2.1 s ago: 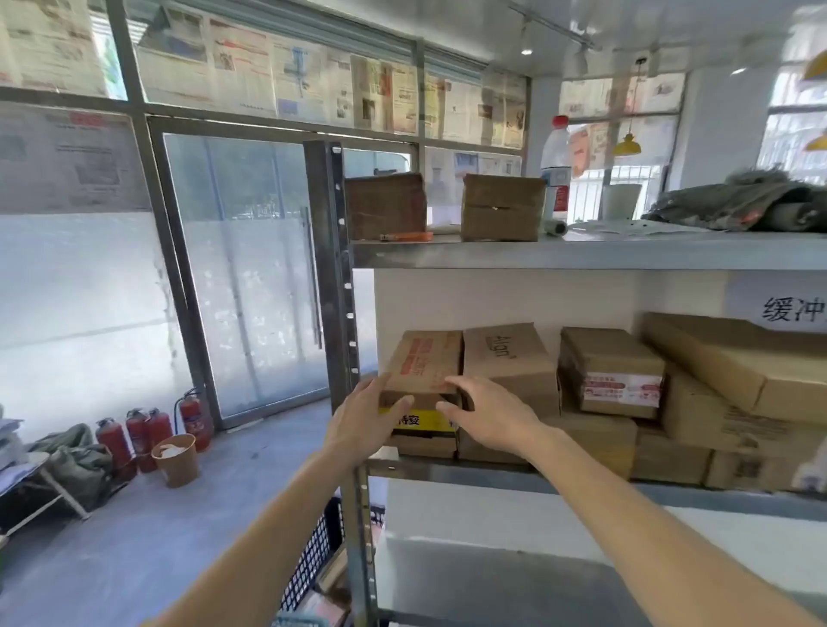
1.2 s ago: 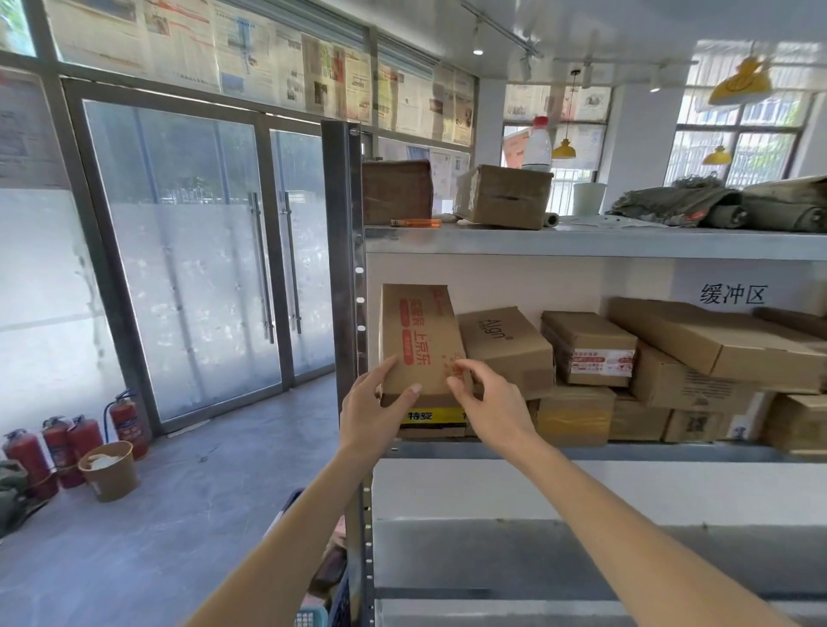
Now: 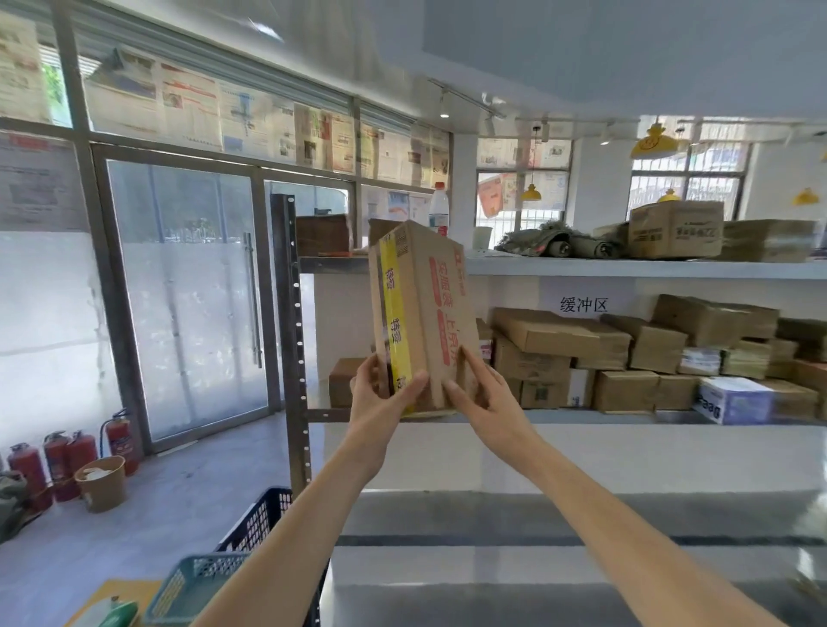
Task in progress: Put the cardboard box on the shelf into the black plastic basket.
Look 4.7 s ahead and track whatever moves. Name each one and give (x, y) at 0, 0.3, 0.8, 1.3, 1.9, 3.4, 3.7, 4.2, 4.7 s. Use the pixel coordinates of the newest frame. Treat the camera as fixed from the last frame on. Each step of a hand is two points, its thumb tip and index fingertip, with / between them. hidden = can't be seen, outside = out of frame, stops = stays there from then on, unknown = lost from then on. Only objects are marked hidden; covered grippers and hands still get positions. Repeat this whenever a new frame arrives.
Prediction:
cardboard box with red print, yellow tape and pink note: (421, 318) (469, 305) (583, 297) (674, 301) (793, 340) outside outside outside outside
left hand: (432, 372)/(394, 356) (460, 365)/(437, 342) (560, 341)/(536, 322) (666, 349)/(612, 324) (753, 386)/(717, 348) outside outside outside outside
right hand: (447, 382)/(461, 342) (506, 370)/(515, 331) (622, 357)/(621, 317) (707, 335)/(731, 300) outside unknown

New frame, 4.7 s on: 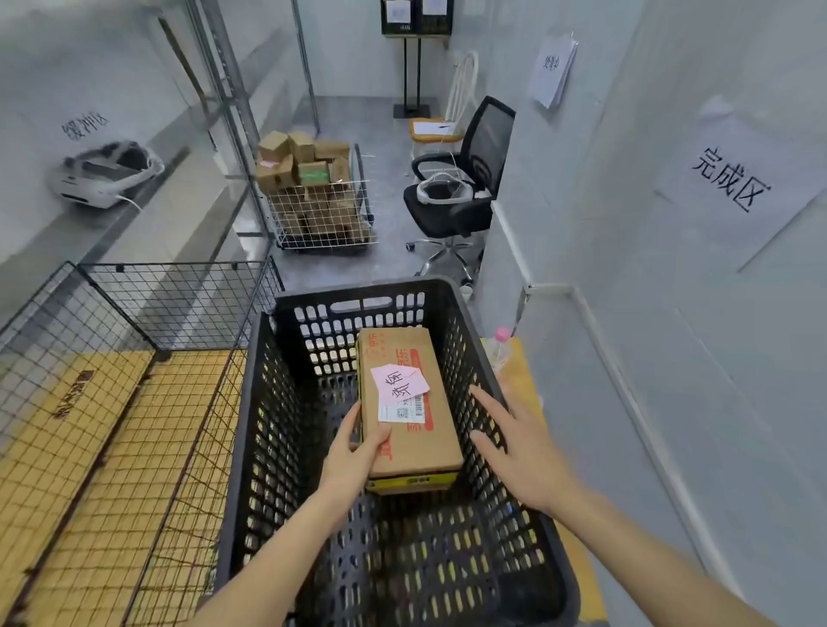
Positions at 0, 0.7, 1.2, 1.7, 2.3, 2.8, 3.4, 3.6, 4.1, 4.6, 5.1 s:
cardboard box with red print, yellow tape and pink note: (407, 407) (420, 411) (422, 424) stops
left hand: (387, 422)/(361, 399) (402, 442)/(380, 412) (391, 425)/(369, 389) (278, 530)/(249, 458) (287, 505)/(255, 436) (274, 493)/(249, 428) (106, 577)/(68, 471) outside unknown
right hand: (474, 429)/(473, 382) (473, 430)/(475, 382) (475, 431)/(474, 388) (489, 487)/(497, 428) (482, 497)/(502, 437) (466, 504)/(496, 443) (308, 570)/(349, 428) outside/(4, 622) unknown

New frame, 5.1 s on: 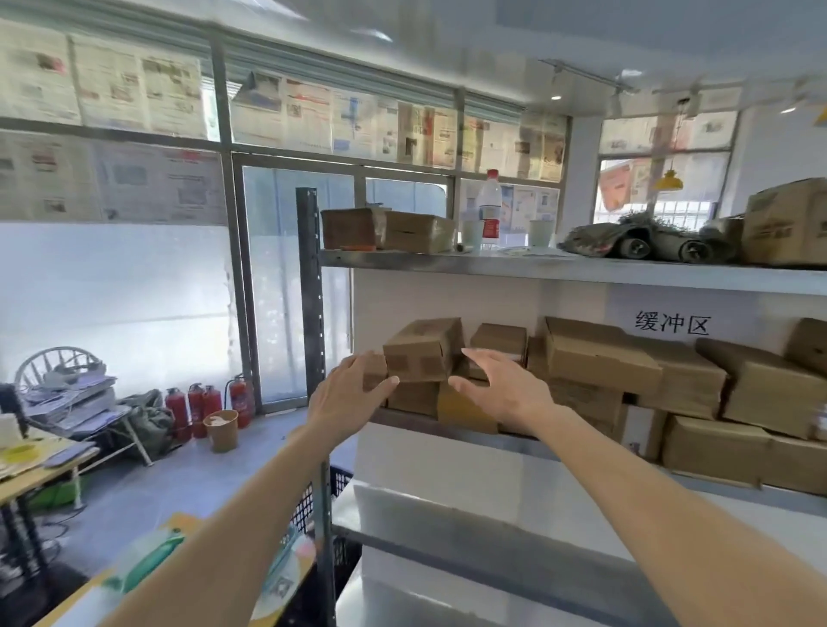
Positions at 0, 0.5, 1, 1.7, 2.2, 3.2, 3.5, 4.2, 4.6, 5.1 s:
brown Algn cardboard box with yellow note: (424, 349) (424, 349) (422, 346) (408, 356) (477, 342) outside outside outside hidden hidden
left hand: (395, 375)/(375, 352) (395, 341)/(381, 326) (406, 334)/(398, 330) (375, 355)/(378, 349) (442, 365)/(435, 339) outside outside outside unknown
right hand: (449, 374)/(462, 345) (422, 336)/(435, 320) (418, 334)/(431, 324) (408, 363)/(427, 343) (480, 381)/(501, 338) outside outside unknown

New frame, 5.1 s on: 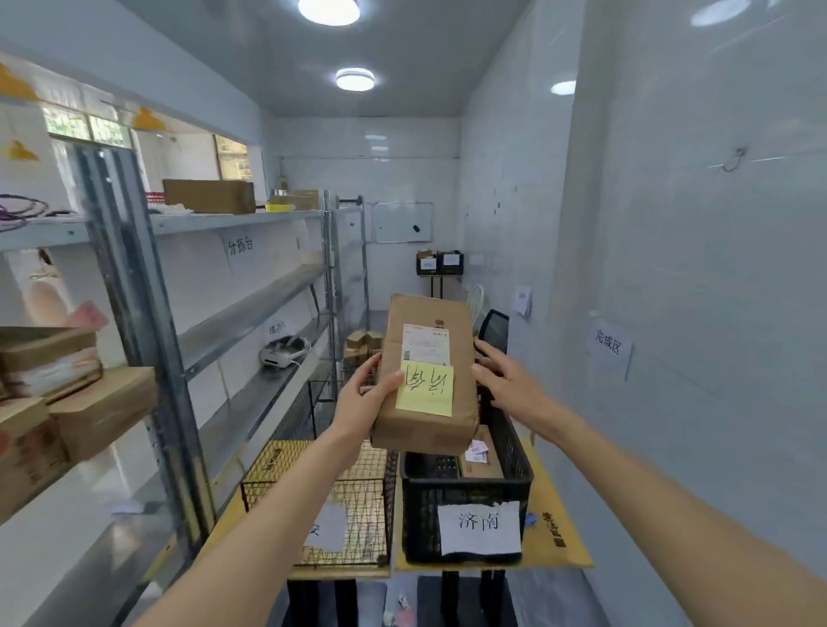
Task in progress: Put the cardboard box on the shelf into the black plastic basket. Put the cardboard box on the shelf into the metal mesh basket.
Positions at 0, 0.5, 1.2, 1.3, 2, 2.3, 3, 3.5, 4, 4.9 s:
brown Algn cardboard box with yellow note: (426, 374) (460, 391) (453, 434) (452, 438) (437, 447) (434, 453) (431, 455) (430, 457) (430, 457) hidden
left hand: (403, 374)/(383, 355) (447, 379)/(432, 372) (443, 419)/(430, 415) (441, 422)/(429, 419) (430, 431)/(419, 430) (427, 443)/(418, 439) (441, 469)/(424, 441) (445, 451)/(430, 425) (408, 368)/(390, 360) unknown
right hand: (468, 362)/(470, 334) (502, 382)/(502, 368) (488, 421)/(493, 412) (489, 424)/(495, 413) (485, 416)/(491, 400) (483, 419)/(491, 401) (483, 419)/(491, 402) (483, 420)/(490, 400) (423, 369)/(422, 351) unknown

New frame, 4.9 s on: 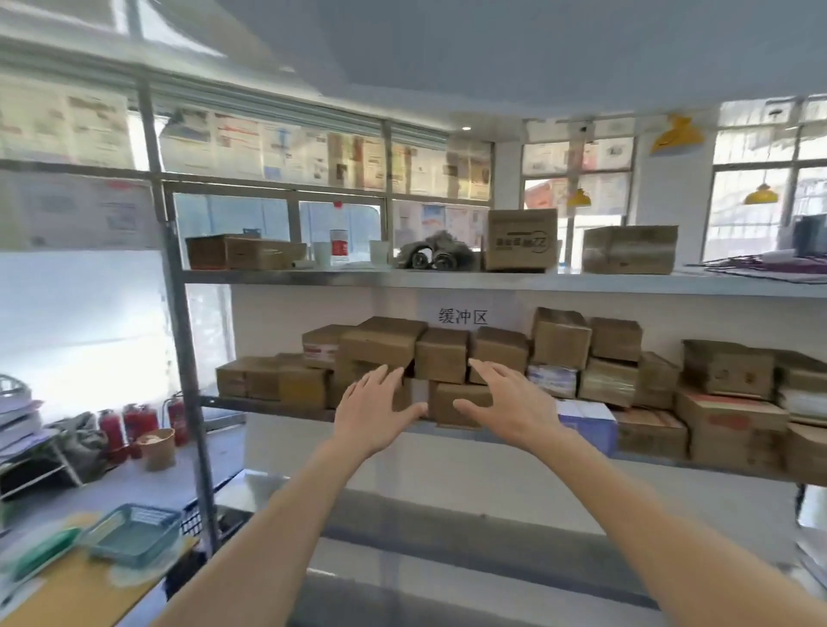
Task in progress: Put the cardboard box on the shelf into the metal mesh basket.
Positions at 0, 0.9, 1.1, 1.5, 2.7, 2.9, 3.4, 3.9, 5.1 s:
small cardboard box with blue note: (235, 376) (235, 376) (235, 376) (235, 376) (224, 354) (221, 344) (218, 328) (250, 325) outside
left hand: (426, 399)/(400, 364) (189, 377)/(175, 356) (196, 367)/(187, 350) (215, 363)/(212, 351) (224, 360)/(224, 354) (216, 344)/(222, 340) (227, 343)/(230, 338) (253, 329)/(258, 320) outside
right hand: (454, 397)/(471, 354) (221, 369)/(237, 349) (226, 362)/(241, 344) (231, 364)/(246, 352) (226, 359)/(237, 350) (229, 350)/(242, 338) (225, 329)/(251, 324) (289, 331)/(302, 322) outside

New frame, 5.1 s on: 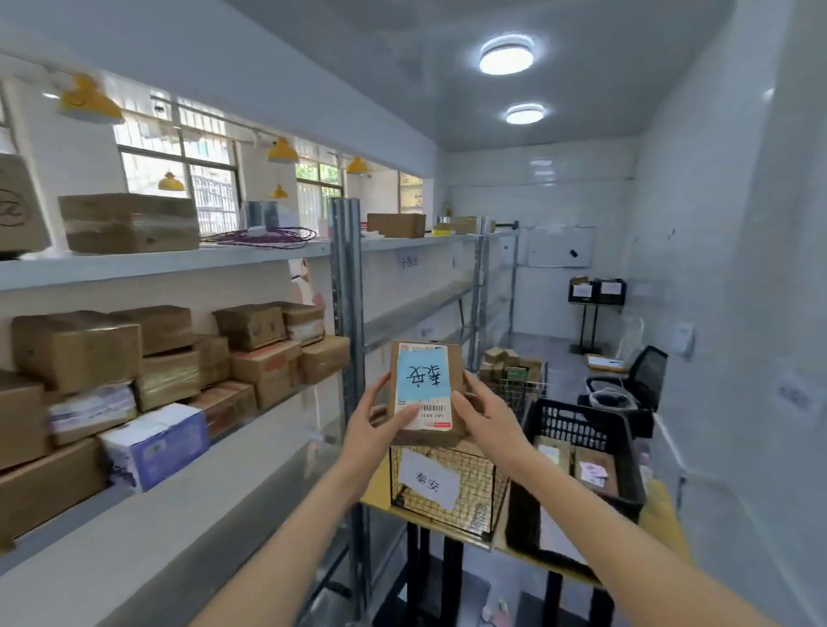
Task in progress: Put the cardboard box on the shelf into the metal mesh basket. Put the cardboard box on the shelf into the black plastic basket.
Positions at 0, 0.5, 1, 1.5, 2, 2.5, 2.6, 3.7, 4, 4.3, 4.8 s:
small cardboard box with blue note: (426, 392) (491, 372) (494, 375) (483, 405) (498, 436) (501, 445) (501, 445) (493, 394) hidden hidden hidden
left hand: (421, 409)/(392, 372) (485, 377)/(468, 357) (488, 378)/(477, 366) (479, 402)/(470, 395) (493, 426)/(487, 420) (494, 435)/(487, 430) (494, 435)/(488, 430) (420, 357)/(404, 343) (327, 347)/(298, 324) (104, 405)/(43, 369) unknown
right hand: (452, 395)/(456, 368) (513, 371)/(518, 359) (516, 386)/(520, 379) (502, 401)/(509, 395) (503, 409)/(511, 395) (501, 410)/(511, 394) (500, 410)/(511, 394) (439, 360)/(438, 346) (344, 342)/(339, 320) (145, 380)/(134, 339) unknown

